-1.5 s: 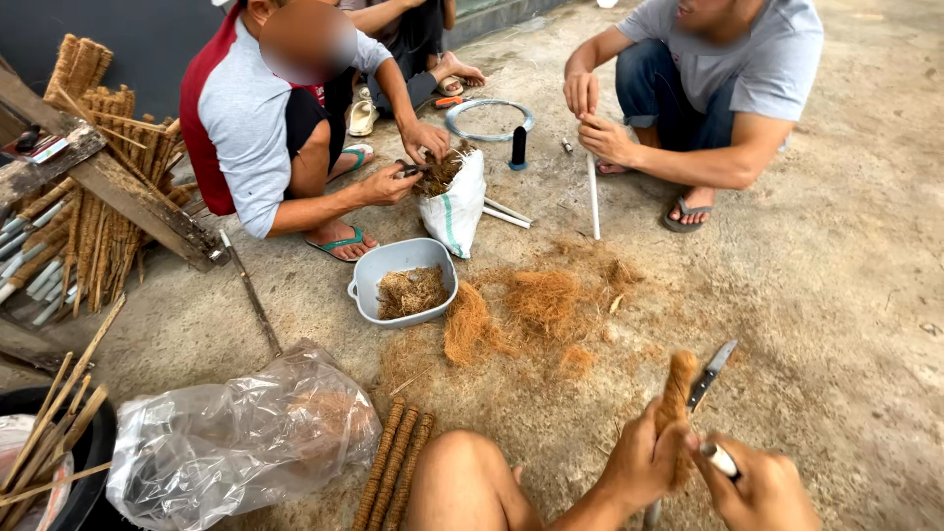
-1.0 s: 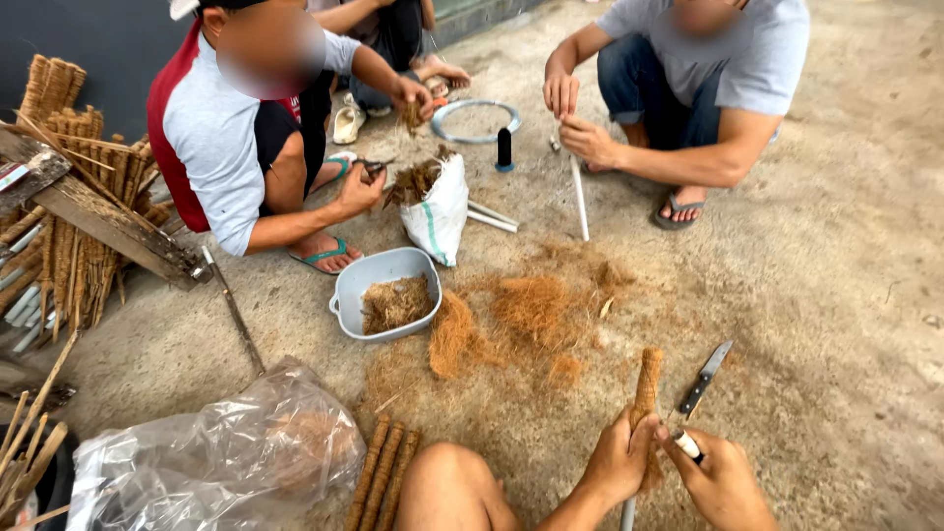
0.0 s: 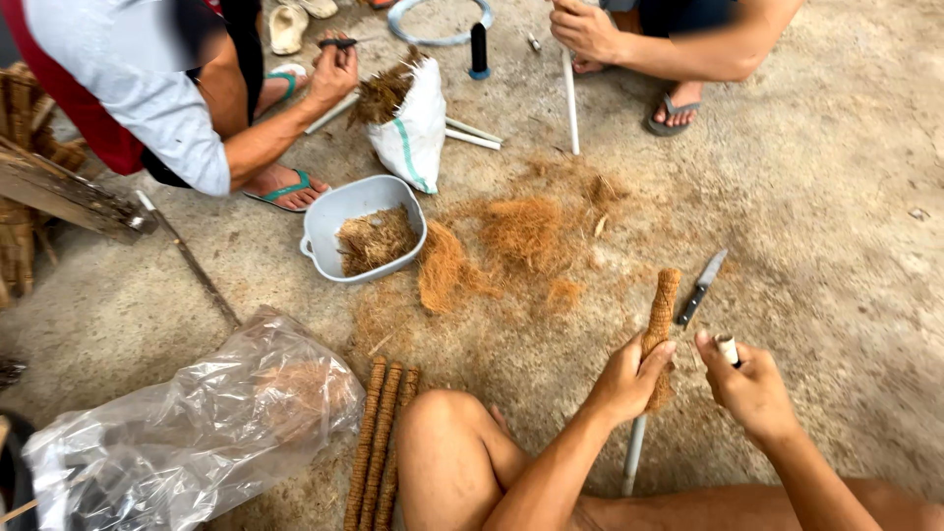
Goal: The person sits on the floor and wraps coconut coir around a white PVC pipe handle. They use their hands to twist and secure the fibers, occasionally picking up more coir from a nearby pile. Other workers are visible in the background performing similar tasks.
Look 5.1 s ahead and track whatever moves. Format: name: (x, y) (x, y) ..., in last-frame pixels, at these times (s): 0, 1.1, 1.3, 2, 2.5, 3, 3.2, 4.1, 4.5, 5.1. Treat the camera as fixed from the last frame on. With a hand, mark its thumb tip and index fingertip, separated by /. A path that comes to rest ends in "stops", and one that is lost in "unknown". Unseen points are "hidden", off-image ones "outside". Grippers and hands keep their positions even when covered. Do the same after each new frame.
coir-wrapped PVC pipe: (655, 345) (691, 356) (715, 360) (797, 424) (758, 423) (673, 349) (671, 346) (662, 333) (772, 359) (731, 421)
white tube spool of black thread: (730, 353) (696, 400) (674, 404) (703, 384) (746, 345) (743, 343) (740, 337) (665, 429) (622, 403) (714, 349)
left hand: (674, 346)/(671, 350) (706, 388)/(691, 349) (737, 408)/(723, 387) (769, 449)/(755, 418) (757, 444)/(739, 405) (681, 363)/(689, 350) (679, 359)/(683, 341) (672, 345)/(676, 339) (749, 426)/(737, 383) (741, 451)/(723, 390)
right hand: (702, 338)/(711, 377) (704, 397)/(701, 384) (717, 386)/(731, 397) (700, 411)/(748, 401) (719, 367)/(750, 378) (706, 334)/(733, 370) (702, 329)/(727, 366) (698, 407)/(707, 415) (660, 395)/(674, 388) (695, 376)/(742, 384)

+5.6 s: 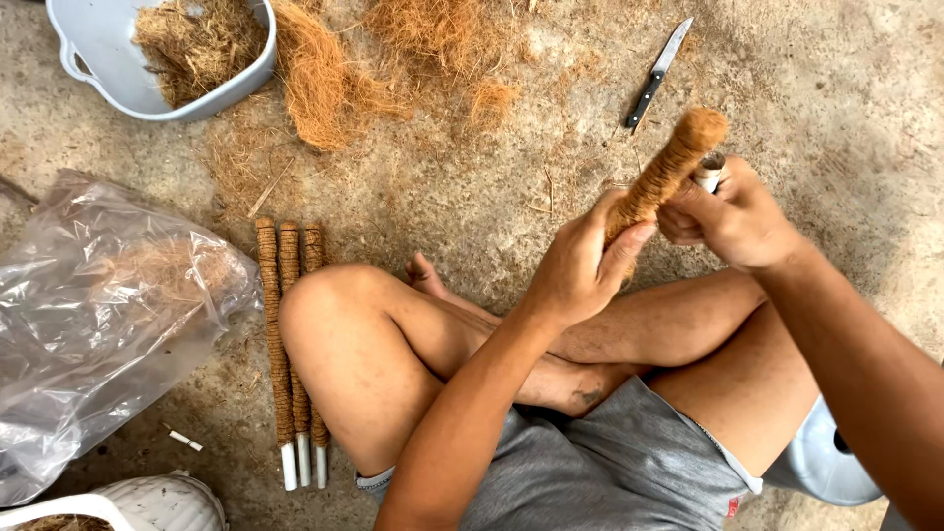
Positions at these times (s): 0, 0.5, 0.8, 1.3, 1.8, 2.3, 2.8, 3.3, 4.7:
coir-wrapped PVC pipe: (630, 211) (615, 192) (619, 182) (781, 185) (722, 278) (712, 256) (600, 197) (601, 184) (734, 282)
white tube spool of black thread: (708, 177) (708, 216) (674, 265) (635, 292) (658, 210) (706, 183) (729, 201) (698, 271) (677, 217)
left hand: (648, 229)/(644, 207) (627, 212)/(619, 176) (634, 206)/(618, 162) (695, 270)/(697, 234) (718, 308)/(715, 257) (699, 277)/(695, 238) (626, 211)/(613, 185) (603, 201)/(588, 162) (717, 307)/(718, 262)
right hand: (663, 191)/(678, 221) (657, 201)/(690, 245) (654, 246)/(672, 249) (692, 252)/(710, 243) (649, 241)/(716, 226) (677, 209)/(675, 210) (678, 195)/(697, 238) (652, 254)/(674, 278) (666, 251)/(734, 232)

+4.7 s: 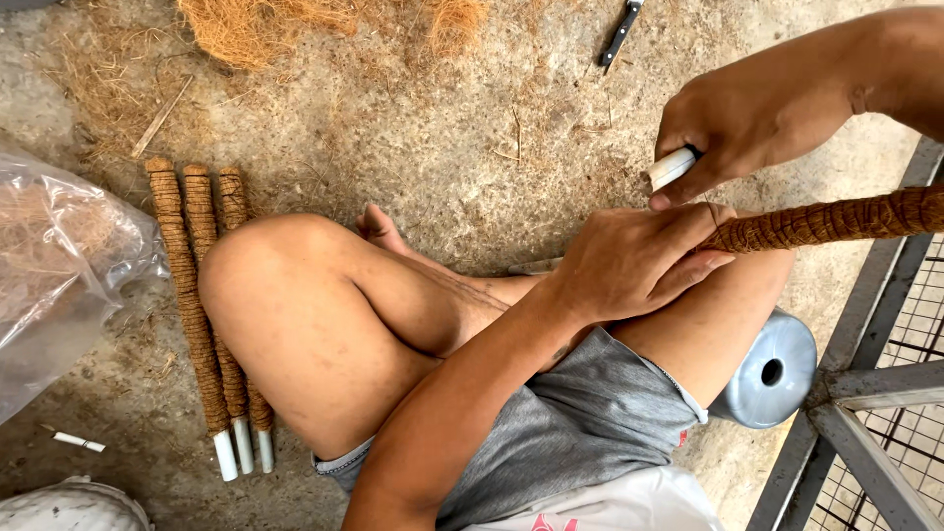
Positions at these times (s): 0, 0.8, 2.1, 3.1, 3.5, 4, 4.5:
coir-wrapped PVC pipe: (740, 235) (655, 164) (647, 121) (710, 217) (636, 129) (588, 83) (633, 119)
white tube spool of black thread: (679, 164) hidden (638, 243) (690, 130) (710, 89) (731, 150) (581, 243)
left hand: (723, 262)/(722, 213) (669, 191)/(646, 158) (648, 159)/(634, 113) (714, 250)/(686, 211) (655, 154)/(628, 129) (600, 112)/(583, 87) (628, 148)/(619, 117)
right hand: (666, 202)/(739, 180) (662, 153)/(673, 184) (662, 217)/(698, 228) (665, 173)/(712, 175) (654, 111)/(655, 126) (677, 145)/(701, 183) (648, 218)/(666, 221)

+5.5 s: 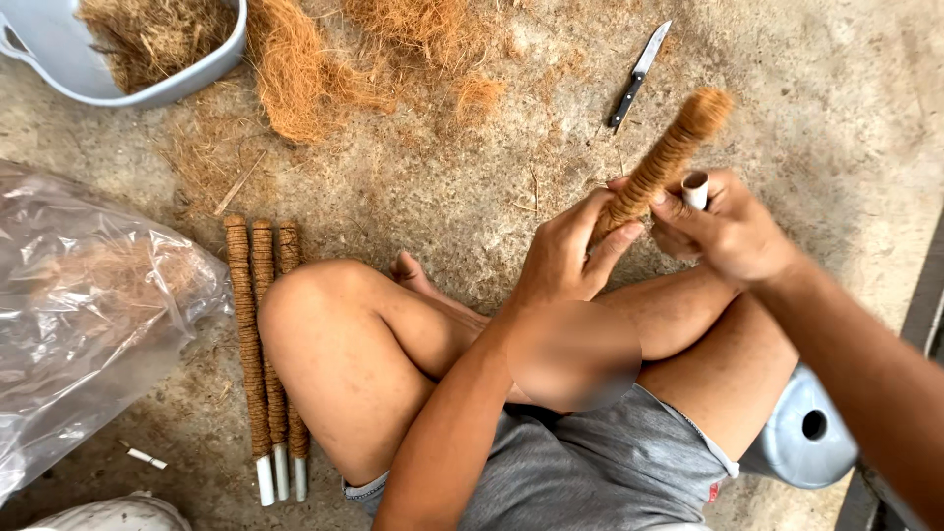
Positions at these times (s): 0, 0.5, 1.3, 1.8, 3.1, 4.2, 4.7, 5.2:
coir-wrapped PVC pipe: (624, 207) (650, 187) (670, 182) (668, 179) (643, 183) (688, 183) (658, 202) (675, 208)
white tube spool of black thread: (695, 195) (711, 206) (721, 203) (715, 201) (698, 199) (732, 203) (706, 215) (716, 221)
left hand: (637, 230)/(629, 192) (633, 240)/(623, 194) (616, 222)/(625, 195) (614, 220)/(612, 212) (659, 223)/(644, 179) (618, 206)/(627, 186) (607, 187)/(616, 184) (642, 247)/(652, 200)
right hand: (651, 210)/(629, 214) (653, 203)/(647, 199) (675, 199)/(671, 218) (675, 195)/(651, 188) (653, 192)/(652, 215) (691, 197)/(681, 219) (668, 221)/(641, 207) (681, 230)/(658, 211)

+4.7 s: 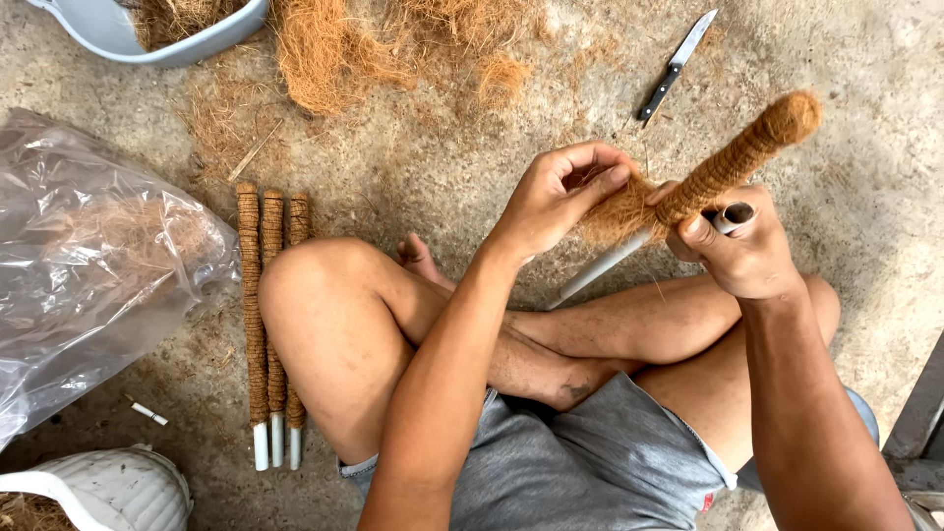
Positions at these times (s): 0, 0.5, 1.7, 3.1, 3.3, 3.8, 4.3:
coir-wrapped PVC pipe: (680, 202) (697, 210) (681, 190) (678, 186) (683, 183) (685, 194) (670, 196)
left hand: (628, 181)/(638, 178) (656, 248)/(673, 199) (605, 173)/(611, 185) (632, 203)/(633, 206) (656, 208)/(673, 180) (681, 229)/(680, 179) (678, 232)/(675, 188)
right hand: (687, 223)/(662, 205) (701, 234)/(679, 211) (685, 214)/(657, 199) (682, 205)/(664, 197) (681, 203)/(674, 212) (692, 213)/(677, 204) (695, 202)/(696, 235)

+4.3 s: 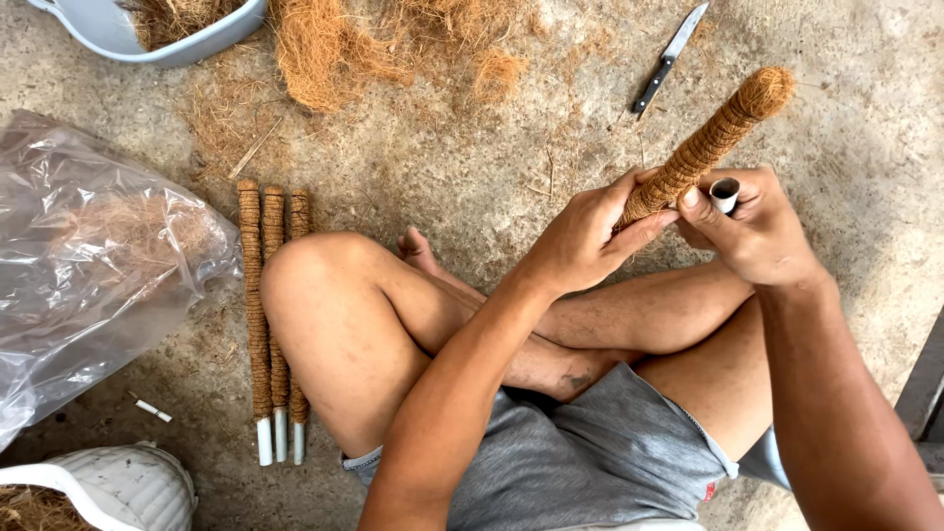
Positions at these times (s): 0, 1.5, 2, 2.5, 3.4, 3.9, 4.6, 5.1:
coir-wrapped PVC pipe: (659, 189) (754, 276) (719, 238) (627, 163) (619, 173) (619, 160) (686, 230) (740, 286)
white tube spool of black thread: (723, 198) (686, 224) (782, 167) (737, 168) (735, 151) (730, 187) (640, 251) (744, 186)
left hand: (668, 225)/(664, 181) (747, 283)/(740, 257) (742, 265)/(725, 269) (658, 168)/(653, 175) (656, 186)/(636, 211) (645, 172)/(626, 166) (752, 275)/(727, 248) (748, 307)/(728, 271)
right hand: (684, 194)/(686, 226) (691, 252)/(734, 231) (718, 195)/(749, 217) (685, 161)/(706, 214) (690, 143)/(711, 193) (687, 172)/(700, 218) (664, 236)/(692, 229) (711, 212)/(748, 225)

